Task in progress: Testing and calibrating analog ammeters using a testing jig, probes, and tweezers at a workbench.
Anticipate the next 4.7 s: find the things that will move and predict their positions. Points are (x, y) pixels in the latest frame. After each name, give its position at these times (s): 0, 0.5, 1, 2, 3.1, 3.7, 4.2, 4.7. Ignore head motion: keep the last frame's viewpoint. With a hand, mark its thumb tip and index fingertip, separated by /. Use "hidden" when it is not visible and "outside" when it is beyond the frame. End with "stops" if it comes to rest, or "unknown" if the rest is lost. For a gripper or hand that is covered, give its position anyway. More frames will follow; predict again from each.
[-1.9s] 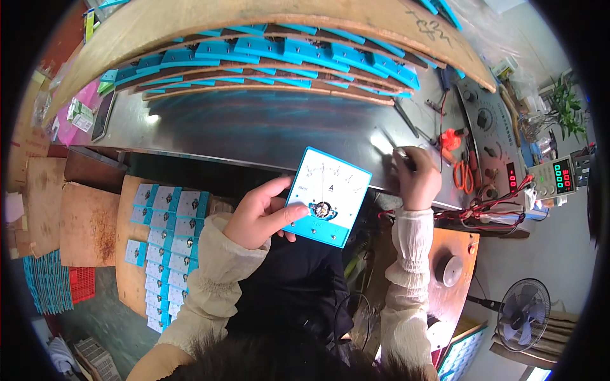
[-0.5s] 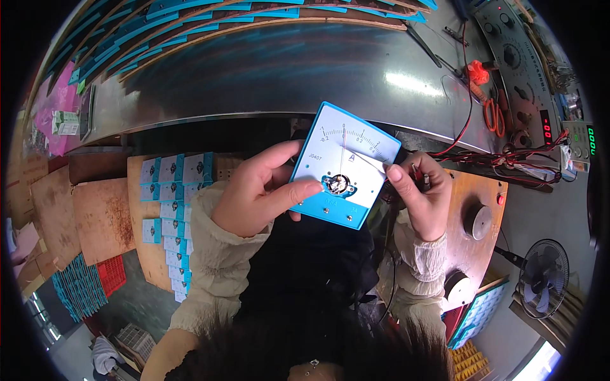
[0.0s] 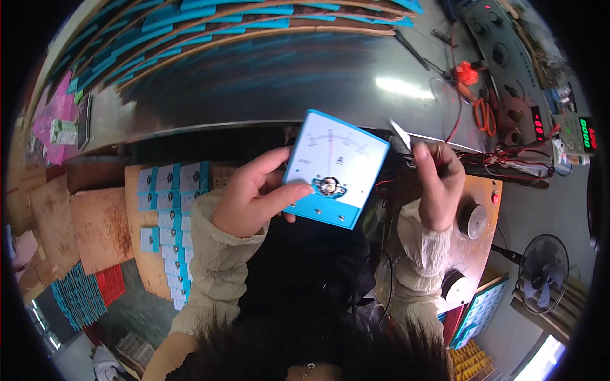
blue and white analog ammeter: (335, 170) (281, 136) (291, 130) (338, 140) (315, 131) (331, 135) (335, 136) (337, 147)
metal tweezers: (402, 137) (409, 65) stops
red alligator clip lead: hidden hidden (359, 201) (362, 192) (350, 176) (361, 182) (362, 184) (361, 196)
black alligator clip lead: hidden hidden hidden hidden (318, 189) (323, 191) (326, 190) (324, 202)
left hand: (301, 188)/(301, 154) (260, 165)/(255, 140) (272, 157)/(266, 128) (318, 163)/(313, 134) (298, 160)/(292, 129) (311, 160)/(308, 131) (314, 159)/(311, 131) (319, 173)/(315, 142)
right hand: (414, 144)/(417, 163) (401, 157)/(400, 146) (350, 204)/(359, 197) (418, 205)/(408, 183) (319, 199)/(329, 194) (320, 204)/(334, 197) (334, 211)/(349, 197) (361, 208)/(380, 194)

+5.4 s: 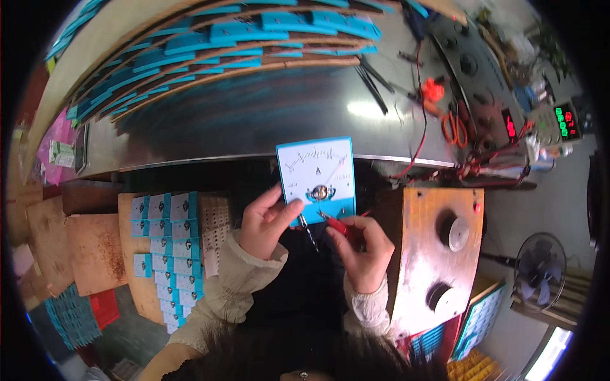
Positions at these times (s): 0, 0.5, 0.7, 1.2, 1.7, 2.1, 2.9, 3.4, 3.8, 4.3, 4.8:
blue and white analog ammeter: (317, 181) (221, 192) (125, 244) (138, 245) stops
red alligator clip lead: (335, 224) (298, 230) (313, 214) (321, 206) (339, 204) (331, 207) hidden hidden hidden hidden hidden
black alligator clip lead: (307, 231) (278, 219) (297, 209) (307, 201) (325, 197) (318, 202) (298, 210) (318, 227) (335, 226) (325, 217) (332, 215)
left hand: (298, 202)/(296, 177) (253, 212)/(239, 203) (147, 248)/(138, 249) (154, 246)/(154, 251) (153, 272)/(146, 275) (154, 263)/(157, 265) (56, 222)/(46, 209) outside outside unknown
right hand: (333, 232)/(347, 223) (282, 231)/(283, 221) (297, 216)/(301, 207) (307, 207)/(312, 198) (326, 205)/(329, 197) (318, 207)/(320, 200) (300, 218)/(305, 208) (319, 233)/(327, 225) (333, 230)/(337, 221) (324, 222)/(327, 214) (331, 220)/(334, 212)

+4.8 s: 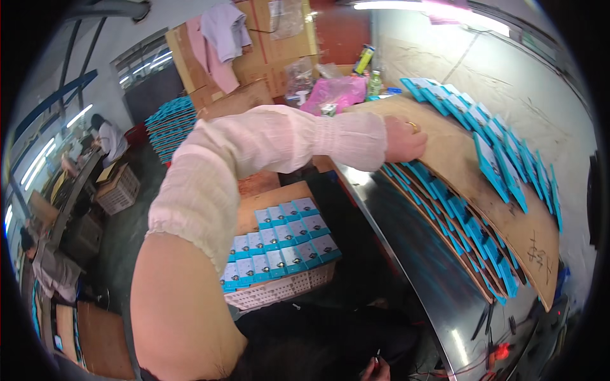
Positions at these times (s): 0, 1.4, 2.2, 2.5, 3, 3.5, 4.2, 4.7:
red alligator clip lead: hidden outside (383, 344) (396, 358) (396, 349) hidden hidden hidden
black alligator clip lead: (377, 359) outside (387, 329) (389, 331) (389, 336) hidden hidden hidden
blue and white analog ammeter: (490, 167) (284, 172) (418, 313) (418, 317) (418, 320) outside outside outside
left hand: (407, 150)/(415, 144) (350, 198)/(353, 186) (403, 310)/(413, 302) (405, 313)/(413, 305) (402, 319)/(413, 311) (375, 375)/(403, 375) outside outside
right hand: (374, 360)/(379, 359) outside (378, 337)/(391, 338) (388, 354)/(398, 357) (387, 345)/(401, 350) outside outside outside

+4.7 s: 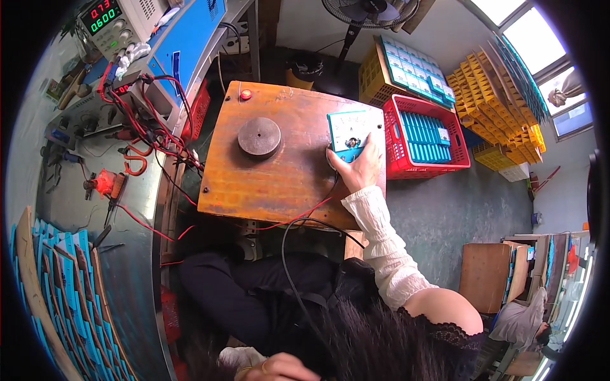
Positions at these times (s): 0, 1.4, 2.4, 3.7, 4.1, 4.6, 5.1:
red alligator clip lead: hidden hidden (215, 318) (215, 323) (212, 298) (216, 289) (219, 282)
black alligator clip lead: hidden hidden (214, 336) (217, 339) (210, 335) (211, 316) (212, 299)
blue and white analog ammeter: (351, 136) hidden (181, 320) (183, 325) (172, 325) outside outside
left hand: outside (203, 335)/(181, 333) (195, 342)/(183, 327) (197, 347)/(186, 333) (190, 344)/(177, 333) outside outside
right hand: (331, 154)/(374, 131) (195, 275)/(181, 234) (222, 323)/(215, 315) (222, 327)/(214, 319) (218, 306)/(211, 298) (222, 286)/(214, 283) (225, 269)/(218, 262)

